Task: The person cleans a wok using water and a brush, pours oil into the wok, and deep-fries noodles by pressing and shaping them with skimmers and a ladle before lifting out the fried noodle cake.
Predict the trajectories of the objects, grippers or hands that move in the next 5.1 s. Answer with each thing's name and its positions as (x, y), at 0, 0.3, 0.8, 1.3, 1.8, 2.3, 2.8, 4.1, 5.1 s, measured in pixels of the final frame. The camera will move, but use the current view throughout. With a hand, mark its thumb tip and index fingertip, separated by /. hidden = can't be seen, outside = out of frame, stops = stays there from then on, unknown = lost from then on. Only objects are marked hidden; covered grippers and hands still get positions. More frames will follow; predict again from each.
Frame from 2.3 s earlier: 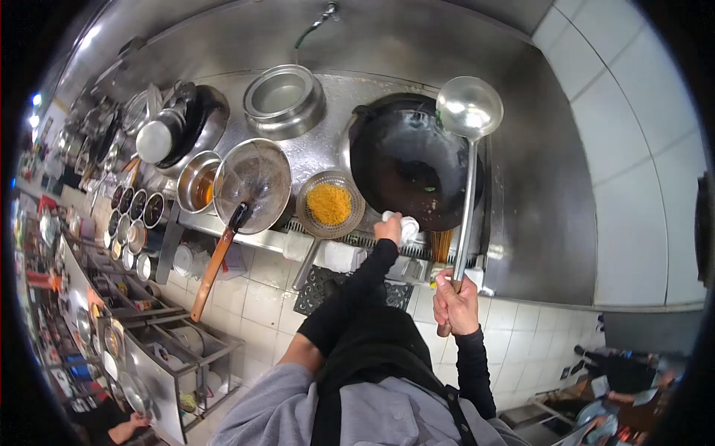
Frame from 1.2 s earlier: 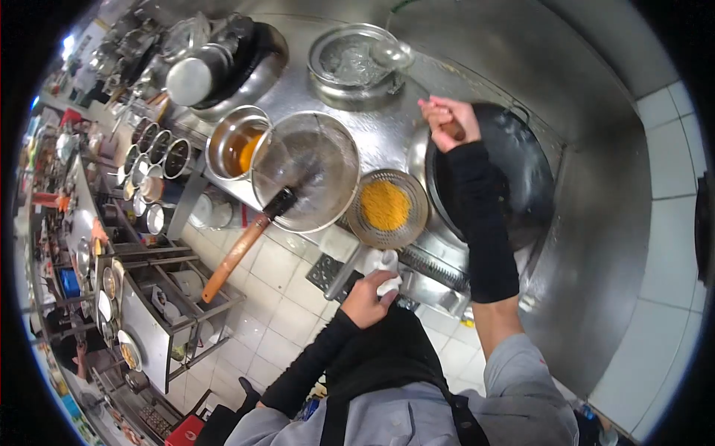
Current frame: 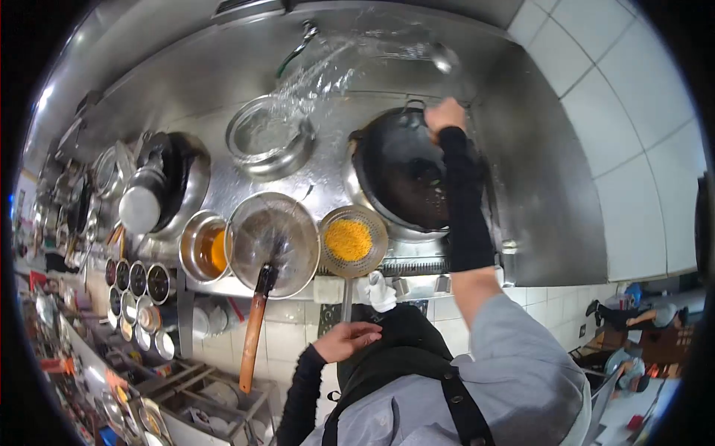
long steel ladle: (446, 69) (496, 115) (294, 133) (305, 151) (455, 190) (511, 189) (322, 138) (474, 198) (499, 244)
left hand: (375, 338)/(382, 330) (397, 334)/(383, 342) (356, 357)/(349, 361) (363, 347)/(357, 351) (431, 319)/(425, 325) (456, 306)/(455, 313) (358, 350)/(353, 354) (540, 360)/(561, 343) (521, 327)/(523, 314)
right hand: (432, 107)/(440, 112) (503, 176)/(509, 167) (309, 165)/(313, 162) (330, 172)/(325, 177) (484, 234)/(480, 237) (525, 281)/(532, 261) (357, 194)/(357, 187) (488, 264)/(488, 250) (471, 287)/(483, 279)

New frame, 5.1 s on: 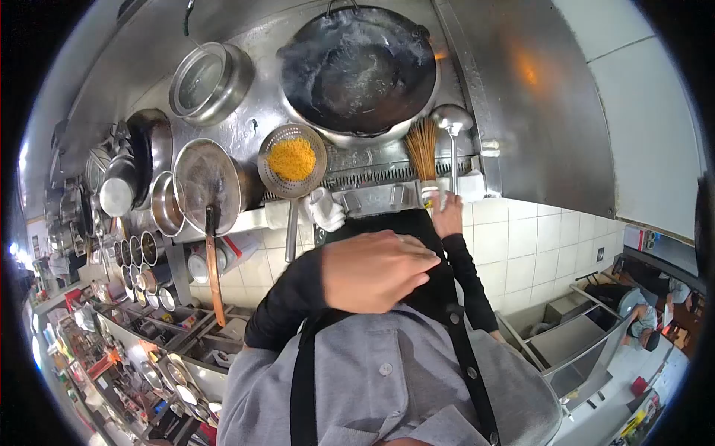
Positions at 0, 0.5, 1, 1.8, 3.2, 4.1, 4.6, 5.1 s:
white cloth: (325, 210) (325, 210) (325, 210) (325, 210) (325, 210) (324, 204) (310, 198) (380, 135)
bamboo wok brush: (423, 159) (446, 113) (343, 63) (379, 68) (314, 70) (371, 35) (419, 97) (454, 78)
left hand: (420, 281)/(435, 258) (186, 290)/(175, 240) (236, 278)/(239, 250) (236, 330)/(234, 285) (504, 368)/(519, 344) (334, 209)/(310, 200) (296, 187)/(315, 177) (387, 144)/(381, 131)
right hand: (432, 199)/(449, 189) (466, 173)/(481, 139) (350, 72)/(359, 63) (392, 86)/(392, 71) (319, 86)/(333, 76) (380, 50)/(386, 43) (446, 111)/(445, 99) (467, 119)/(481, 101)

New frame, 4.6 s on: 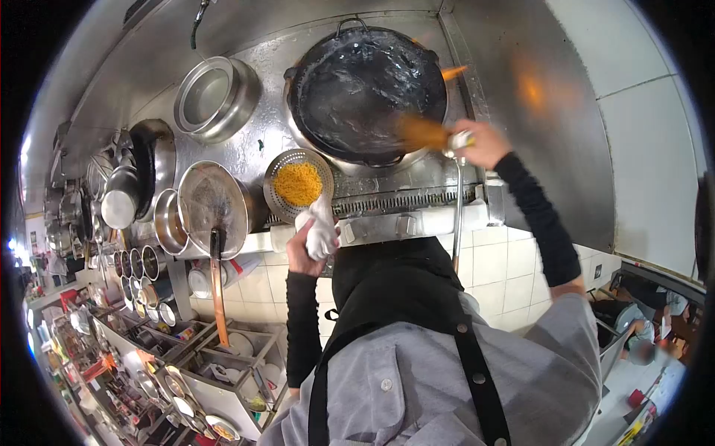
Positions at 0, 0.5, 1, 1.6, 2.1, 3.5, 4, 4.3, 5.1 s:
white cloth: (320, 232) (388, 168) (346, 197) (336, 187) (352, 186) (336, 261) (331, 261) (340, 253) (355, 252)
bamboo wok brush: (431, 135) (468, 121) (423, 173) (403, 173) (427, 157) (394, 50) (409, 49) (381, 103) (328, 137)
large black wok: (366, 95) (367, 96) (349, 120) (368, 100) (403, 95) (365, 97) stops
left hand: (305, 220)/(324, 209) (396, 177)/(390, 164) (338, 182)/(340, 195) (336, 173)/(326, 182) (365, 183)/(341, 169) (336, 255)/(336, 245) (333, 259)/(333, 250) (342, 250)/(339, 245) (360, 252)/(354, 239)
right hand: (456, 149)/(456, 136) (478, 162)/(492, 144) (442, 199)/(447, 182) (406, 191)/(410, 179) (436, 179)/(433, 171) (398, 79)/(405, 64) (400, 80)/(415, 66) (399, 110)/(399, 91) (352, 159)/(353, 137)

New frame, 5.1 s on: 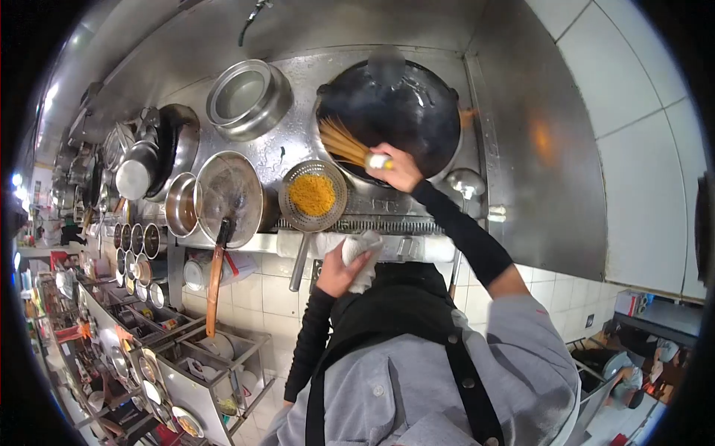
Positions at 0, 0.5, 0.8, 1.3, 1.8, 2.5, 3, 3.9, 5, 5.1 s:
white cloth: (361, 258) (353, 268) (349, 269) (379, 260) (368, 268) (350, 251) (365, 283) (375, 272) (216, 303) (232, 313)
bamboo wok brush: (353, 148) (402, 90) (364, 154) (357, 149) (457, 198) (441, 216) stops
mesh strainer with wooden handle: (228, 214) (228, 214) (228, 214) (228, 214) (228, 214) (228, 214) (228, 214) (228, 214) (244, 212) (245, 211)
left hand: (367, 255)/(362, 244) (359, 265)/(354, 254) (354, 269)/(348, 260) (385, 263)/(378, 247) (365, 270)/(365, 247) (337, 242)/(336, 225) (333, 273)/(345, 258) (350, 266)/(344, 254) (220, 304)/(213, 300) (236, 314)/(235, 307)
right hand: (371, 172)/(374, 153) (401, 118)/(410, 106) (390, 165)/(390, 155) (375, 169)/(380, 154) (439, 231)/(452, 220) (356, 285)/(357, 272) (407, 272)/(402, 267) (415, 253)/(397, 249) (271, 316)/(268, 304) (263, 318)/(265, 304)

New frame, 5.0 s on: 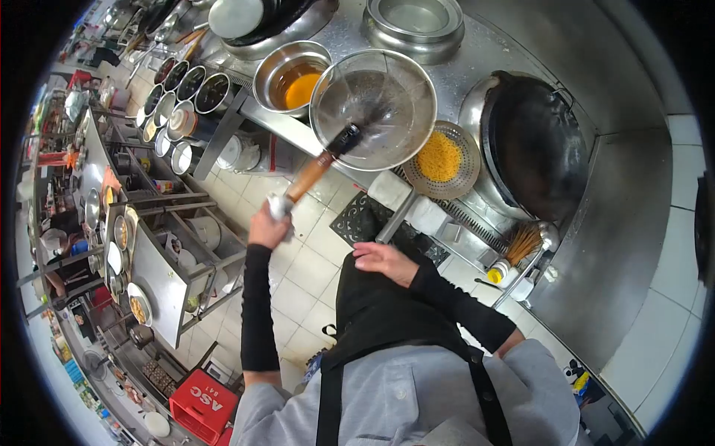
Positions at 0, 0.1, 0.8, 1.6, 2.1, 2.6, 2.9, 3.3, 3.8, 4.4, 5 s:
white cloth: (280, 212) (304, 236) (301, 183) (319, 140) (325, 129) (336, 90) (396, 55) (457, 44) (494, 48) (508, 55) (498, 56)
mesh strainer with wooden handle: (360, 125) (369, 126) (497, 30) (512, 92) (491, 103) (533, 126) (560, 158) (556, 171) (559, 176) (560, 182) (562, 181)
steel pot of dark oil: (363, 115) (363, 115) (363, 115) (363, 115) (368, 110) (392, 98) (440, 89) (480, 83) (499, 90) (507, 95) (502, 96)
left hand: (287, 215)/(276, 205) (312, 241)/(308, 229) (307, 181)/(308, 177) (323, 129)/(313, 135) (334, 118)/(324, 125) (350, 82)/(343, 86) (412, 53)/(404, 59) (467, 46)/(461, 44) (503, 58)/(495, 53) (520, 66)/(511, 50) (513, 65)/(505, 48)
right hand: (361, 265)/(354, 246) (349, 262)/(346, 241) (482, 133)/(498, 114) (525, 230)/(524, 226) (522, 240)/(520, 241) (531, 249)/(529, 247) (543, 259)/(541, 252) (536, 267)/(536, 252) (538, 270)/(536, 262) (541, 279)/(540, 268) (546, 279)/(544, 272)

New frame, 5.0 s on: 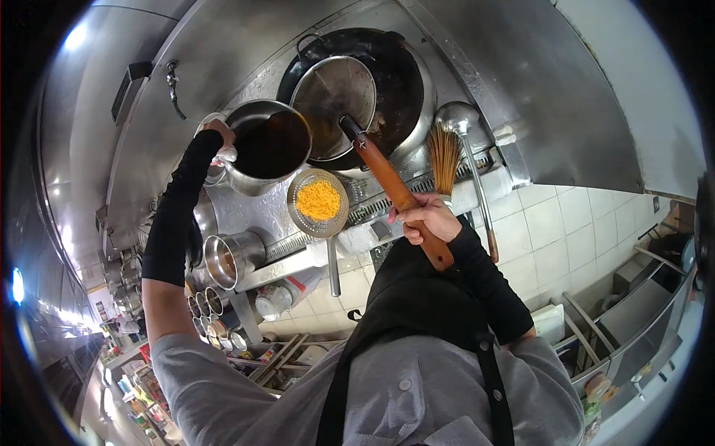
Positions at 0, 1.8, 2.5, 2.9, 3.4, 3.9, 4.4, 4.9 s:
white cloth: (223, 151) (262, 280) (316, 272) (354, 241) (355, 241) (347, 255) stops
mesh strainer with wooden handle: (344, 118) (218, 153) (245, 254) (255, 256) stops
steel pot of dark oil: (266, 144) (258, 240) stops
perforated skimmer with yellow noodles: (318, 202) (318, 202) (318, 202) (318, 202) (318, 202) (318, 201) (291, 233) (268, 250)
left hand: (231, 139)/(221, 138) (254, 270)/(262, 268) (318, 267)/(316, 259) (357, 236)/(345, 231) (364, 238)/(349, 234) (333, 263)/(330, 262) (331, 307)/(333, 309) (317, 319)/(325, 324)
right hand: (402, 216)/(397, 212) (270, 228)/(265, 210) (312, 307)/(310, 302) (359, 312)/(351, 306) (445, 253)/(439, 243) (447, 260)/(445, 248) (434, 254)/(432, 246) (457, 243)/(465, 243)

